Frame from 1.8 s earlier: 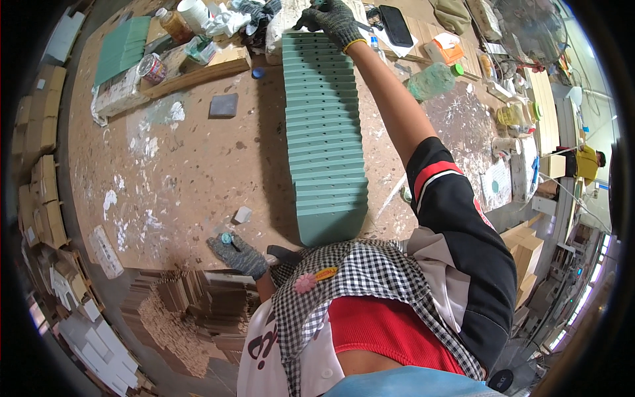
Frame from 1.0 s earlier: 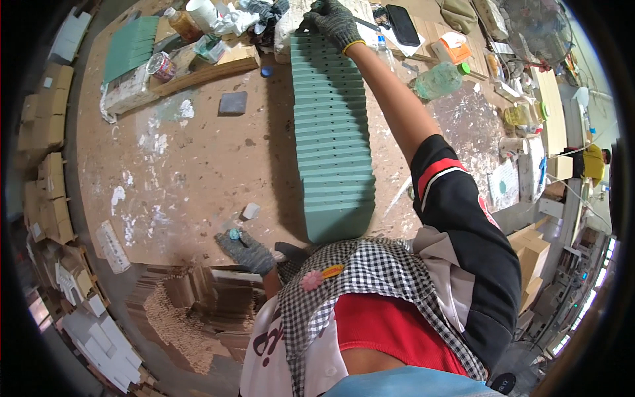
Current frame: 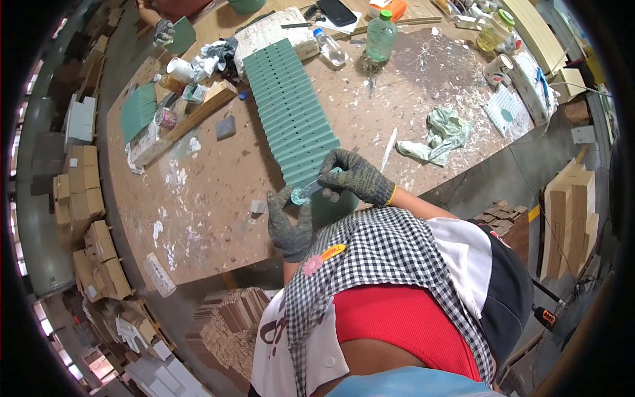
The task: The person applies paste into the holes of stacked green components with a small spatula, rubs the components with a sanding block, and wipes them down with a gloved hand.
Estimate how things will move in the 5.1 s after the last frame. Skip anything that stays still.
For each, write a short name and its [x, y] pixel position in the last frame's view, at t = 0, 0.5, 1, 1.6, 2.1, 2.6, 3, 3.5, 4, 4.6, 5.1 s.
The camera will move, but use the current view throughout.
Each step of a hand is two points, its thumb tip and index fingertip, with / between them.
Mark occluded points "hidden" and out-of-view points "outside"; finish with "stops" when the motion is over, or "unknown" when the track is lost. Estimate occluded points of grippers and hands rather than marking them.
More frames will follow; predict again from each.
small dark metal spatula: [315, 187] [339, 151] [321, 65] [321, 60] [327, 58] [323, 61] [327, 58] [321, 61] stops
lump of green paste: [300, 197] [257, 211] [251, 241] [257, 247] stops
left hand: [303, 203]/[268, 189] [272, 212]/[238, 211] [255, 237]/[237, 245] [261, 242]/[244, 251] stops
right hand: [324, 179]/[326, 174] [354, 148]/[354, 140] [337, 64]/[334, 56] [328, 46]/[331, 47] [333, 47]/[336, 48] [332, 49]/[335, 49] [335, 48]/[338, 49] [328, 47]/[330, 47] stops

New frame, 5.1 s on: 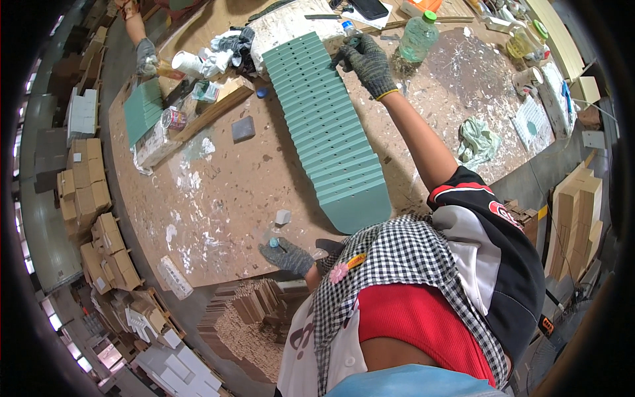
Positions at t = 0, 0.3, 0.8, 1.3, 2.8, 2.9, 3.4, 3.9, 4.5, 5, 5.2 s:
small dark metal spatula: [337, 60] [339, 61] [359, 52] [418, 97] [424, 107] [422, 104] [416, 89] [284, 144] hidden hidden hidden
lump of green paste: [274, 242] [273, 242] [273, 239] [230, 183] hidden hidden hidden hidden hidden hidden hidden
left hand: [279, 239]/[262, 245] [278, 239]/[261, 246] [277, 236]/[262, 241] [239, 182]/[222, 181] [178, 107]/[162, 114] [180, 104]/[163, 106] [186, 111]/[157, 121] [311, 156]/[308, 143] [164, 125]/[166, 126] [159, 103]/[162, 114] [163, 103]/[163, 112]
right hand: [344, 45]/[347, 45] [348, 46]/[350, 44] [371, 44]/[373, 41] [432, 90]/[431, 86] [438, 101]/[439, 98] [438, 100]/[438, 97] [440, 92]/[432, 85] [308, 150]/[302, 142] [359, 132]/[355, 120] [408, 127]/[406, 116] [404, 126]/[401, 115]

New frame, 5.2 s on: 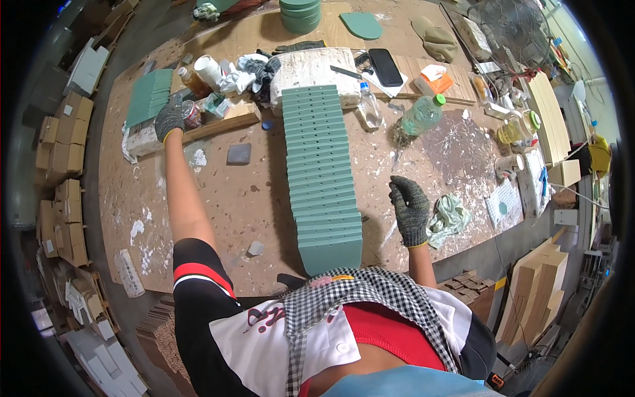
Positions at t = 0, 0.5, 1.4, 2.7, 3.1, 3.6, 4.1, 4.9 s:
small white and green sanding block: [256, 248] [256, 248] [256, 248] [256, 248] [256, 248] [271, 227] [321, 243] [351, 190]
left hand: [179, 98]/[174, 107] [249, 98]/[245, 91] [288, 148]/[288, 139] [221, 224]/[216, 212] [248, 242]/[234, 233] [255, 232]/[259, 223] [314, 250]/[304, 235] [322, 238]/[289, 212]
right hand: [394, 190]/[394, 180] [369, 135]/[368, 126] [344, 139]/[334, 148] [482, 214]/[482, 209] [435, 174]/[434, 164] [331, 221]/[323, 214] [327, 254]/[319, 229] [354, 201]/[357, 178]

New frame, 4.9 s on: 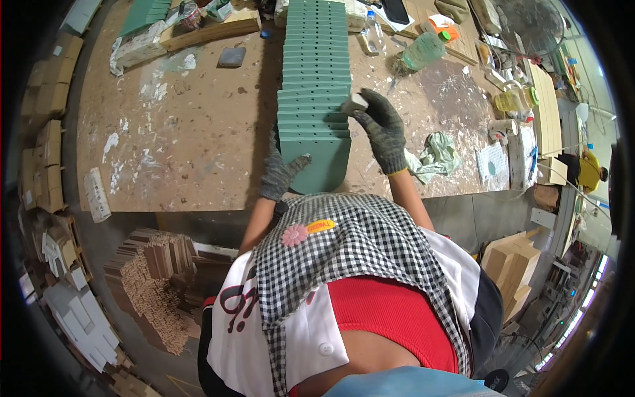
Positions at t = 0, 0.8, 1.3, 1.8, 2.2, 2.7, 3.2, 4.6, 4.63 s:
small white and green sanding block: [354, 103] [335, 101] [337, 99] [375, 104] [329, 100] [303, 94] [279, 99] [314, 98] [310, 99]
left hand: [310, 158]/[278, 126] [310, 156]/[280, 125] [311, 156]/[278, 124] [312, 158]/[278, 126] [310, 157]/[282, 126] [306, 153]/[299, 132] [315, 157]/[299, 129] [314, 157]/[290, 125] [312, 157]/[288, 126]
right hand: [357, 116]/[363, 93] [342, 112]/[338, 92] [343, 108]/[338, 89] [376, 115]/[379, 98] [335, 107]/[331, 90] [307, 105]/[300, 85] [290, 104]/[278, 90] [330, 104]/[324, 89] [327, 105]/[321, 90]

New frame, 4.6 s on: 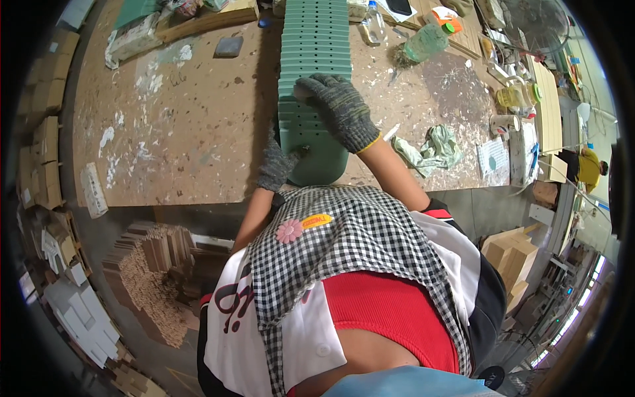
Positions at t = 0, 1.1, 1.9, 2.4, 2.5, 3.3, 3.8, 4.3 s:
small white and green sanding block: [302, 91] [357, 87] [314, 126] [283, 157] [278, 157] [228, 126] [217, 105] [221, 83]
left hand: [306, 150]/[282, 119] [303, 149]/[275, 119] [318, 148]/[300, 115] [287, 176]/[275, 139] [281, 175]/[271, 140] [232, 139]/[224, 117] [217, 115]/[212, 98] [217, 93]/[212, 80]
right hand: [319, 98]/[313, 82] [360, 97]/[362, 78] [324, 137]/[306, 120] [300, 155]/[285, 155] [297, 153]/[282, 153] [277, 125]/[272, 116] [244, 1]/outside outside

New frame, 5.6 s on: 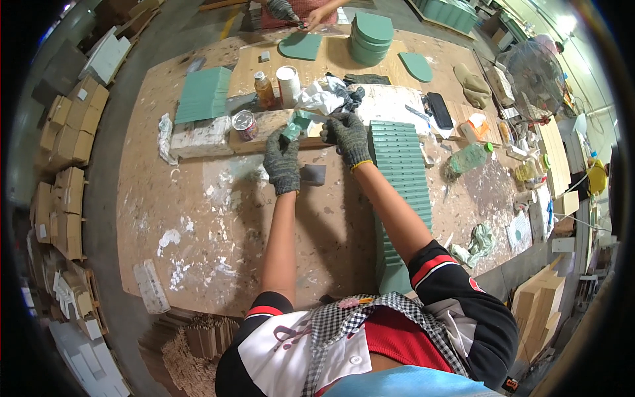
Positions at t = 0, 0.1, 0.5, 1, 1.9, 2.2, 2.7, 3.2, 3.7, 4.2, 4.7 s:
small white and green sanding block: [291, 132] [290, 134] [278, 183] [347, 260] [441, 230] [433, 226] [429, 229] [430, 228] [448, 233] [393, 242] [404, 229]
left hand: [295, 140]/[282, 131] [293, 142]/[281, 132] [286, 188]/[272, 177] [344, 262]/[342, 237] [382, 273]/[366, 248] [389, 275]/[374, 244] [390, 275]/[372, 242] [393, 275]/[374, 241] [393, 276]/[377, 242] [400, 279]/[387, 244] [399, 276]/[385, 241]
right hand: [329, 118]/[329, 118] [325, 116]/[328, 116] [294, 129]/[313, 113] [366, 258]/[349, 247] [441, 240]/[447, 221] [434, 237]/[440, 219] [430, 237]/[433, 221] [432, 235]/[434, 220] [446, 244]/[456, 225] [400, 248]/[396, 232] [409, 238]/[408, 224]

